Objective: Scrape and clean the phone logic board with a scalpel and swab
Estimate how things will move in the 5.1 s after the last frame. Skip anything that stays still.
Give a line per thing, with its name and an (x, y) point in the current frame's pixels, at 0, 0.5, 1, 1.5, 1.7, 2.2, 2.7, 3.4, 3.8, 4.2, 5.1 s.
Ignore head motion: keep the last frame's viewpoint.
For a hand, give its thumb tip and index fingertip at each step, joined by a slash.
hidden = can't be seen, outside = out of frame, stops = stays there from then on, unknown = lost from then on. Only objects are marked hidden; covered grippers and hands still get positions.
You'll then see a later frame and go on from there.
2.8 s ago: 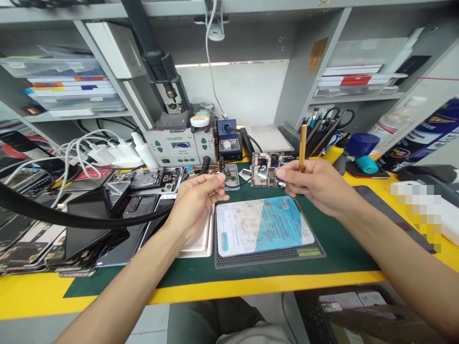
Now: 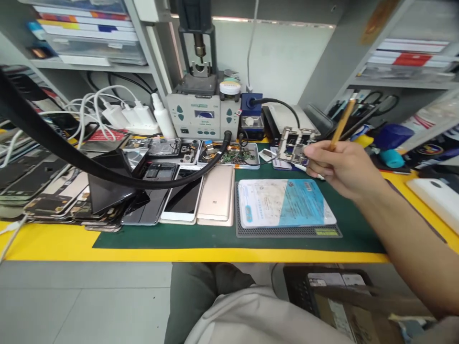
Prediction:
phone logic board: (297, 147) (306, 145) (287, 186) (296, 191) (286, 196) (282, 199) stops
gold-handled scalpel: (339, 132) (353, 133) (327, 162) (320, 164) (308, 168) (352, 152) (330, 186) (333, 197) (336, 199) (333, 199) (331, 201)
right hand: (302, 150)/(312, 158) (309, 148)/(321, 156) (304, 194)/(306, 193) (308, 187)/(307, 197) (297, 176)/(282, 189) (333, 152)/(301, 172) (303, 188)/(289, 186) (304, 201)/(287, 189) (307, 203)/(290, 191) (305, 203)/(284, 194) (301, 202)/(281, 196)

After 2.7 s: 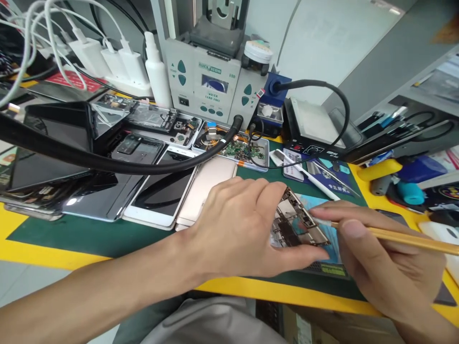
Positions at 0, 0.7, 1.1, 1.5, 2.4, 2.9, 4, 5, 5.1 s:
phone logic board: (295, 223) (297, 223) (298, 224) (297, 226) (296, 226) (295, 225) (285, 225) stops
gold-handled scalpel: (394, 237) (398, 258) (401, 260) (399, 261) (401, 269) (413, 269) (369, 190) (364, 188) (363, 185)
left hand: (330, 259)/(283, 200) (329, 255)/(283, 202) (326, 256)/(286, 199) (321, 257)/(283, 199) (318, 251)/(281, 198) (321, 252)/(288, 188) (270, 243)/(290, 205) (281, 247)/(274, 208) (277, 241)/(275, 205)
right hand: (335, 221)/(319, 215) (328, 237)/(320, 222) (332, 240)/(320, 224) (330, 240)/(313, 228) (329, 240)/(309, 231) (332, 233)/(310, 224) (322, 204)/(325, 211) (312, 195)/(317, 203) (310, 197)/(314, 207)

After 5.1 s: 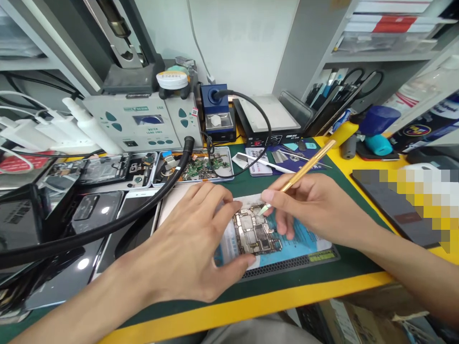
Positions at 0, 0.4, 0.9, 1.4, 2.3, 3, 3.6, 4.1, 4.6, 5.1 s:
gold-handled scalpel: (299, 175) (292, 176) (292, 179) (289, 182) (298, 195) (297, 211) (294, 187) (283, 183) (286, 177) (304, 194)
left hand: (249, 253)/(242, 214) (240, 248)/(241, 210) (243, 243)/(242, 216) (244, 244)/(240, 222) (243, 245)/(240, 224) (245, 246)/(238, 225) (246, 246)/(238, 226) (247, 248)/(239, 223) (246, 247)/(239, 224) (242, 244)/(244, 231)
right hand: (255, 204)/(270, 208) (255, 204)/(266, 209) (253, 203)/(265, 211) (255, 208)/(257, 214) (260, 216)/(255, 217) (258, 225)/(250, 222) (249, 218)/(253, 222) (248, 217)/(251, 221) (256, 206)/(259, 218) (265, 222)/(258, 225)

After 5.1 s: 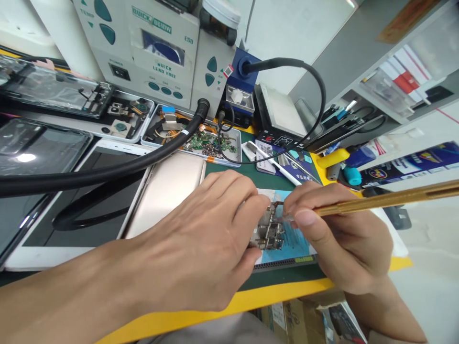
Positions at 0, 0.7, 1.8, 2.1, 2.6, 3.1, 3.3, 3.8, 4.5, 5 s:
gold-handled scalpel: (369, 203) (370, 214) (308, 172) (303, 175) (305, 173) (304, 176) (304, 175) (302, 176) (329, 186) (335, 187)
left hand: (256, 239)/(260, 225) (255, 240)/(265, 221) (254, 243)/(249, 212) (252, 245)/(253, 209) (252, 242)/(258, 213) (254, 244)/(256, 215) (255, 243)/(255, 217) (255, 244)/(254, 217) (260, 242)/(248, 216) (272, 244)/(247, 220)
right hand: (293, 221)/(293, 224) (289, 226)/(292, 225) (276, 193)/(276, 189) (271, 201)/(275, 185) (274, 196)/(274, 188) (269, 202)/(277, 196) (266, 200)/(275, 197) (267, 202)/(279, 196) (278, 202)/(286, 205) (282, 198)/(293, 202)

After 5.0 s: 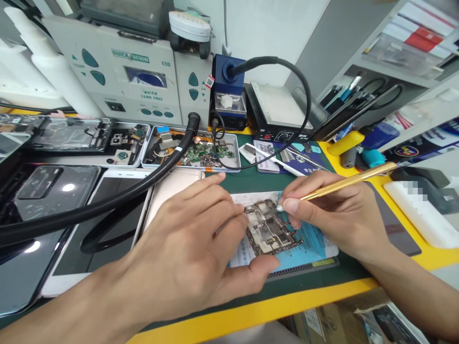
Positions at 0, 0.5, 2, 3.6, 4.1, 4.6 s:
phone logic board: (270, 228) (270, 227) (259, 228) stops
gold-handled scalpel: (336, 186) (330, 189) hidden (267, 237) hidden hidden
left hand: (274, 254)/(247, 230) (276, 254)/(244, 235) (262, 251)/(243, 231) (254, 247)/(244, 220) (252, 243)/(247, 221) (253, 246)/(244, 225)

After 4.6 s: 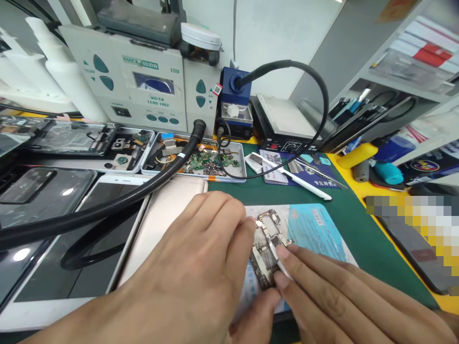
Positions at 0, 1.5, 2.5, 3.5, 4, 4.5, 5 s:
left hand: (262, 273)/(250, 244) (263, 271)/(251, 250) (264, 269)/(253, 237) (267, 271)/(252, 239) (268, 275)/(254, 243) stops

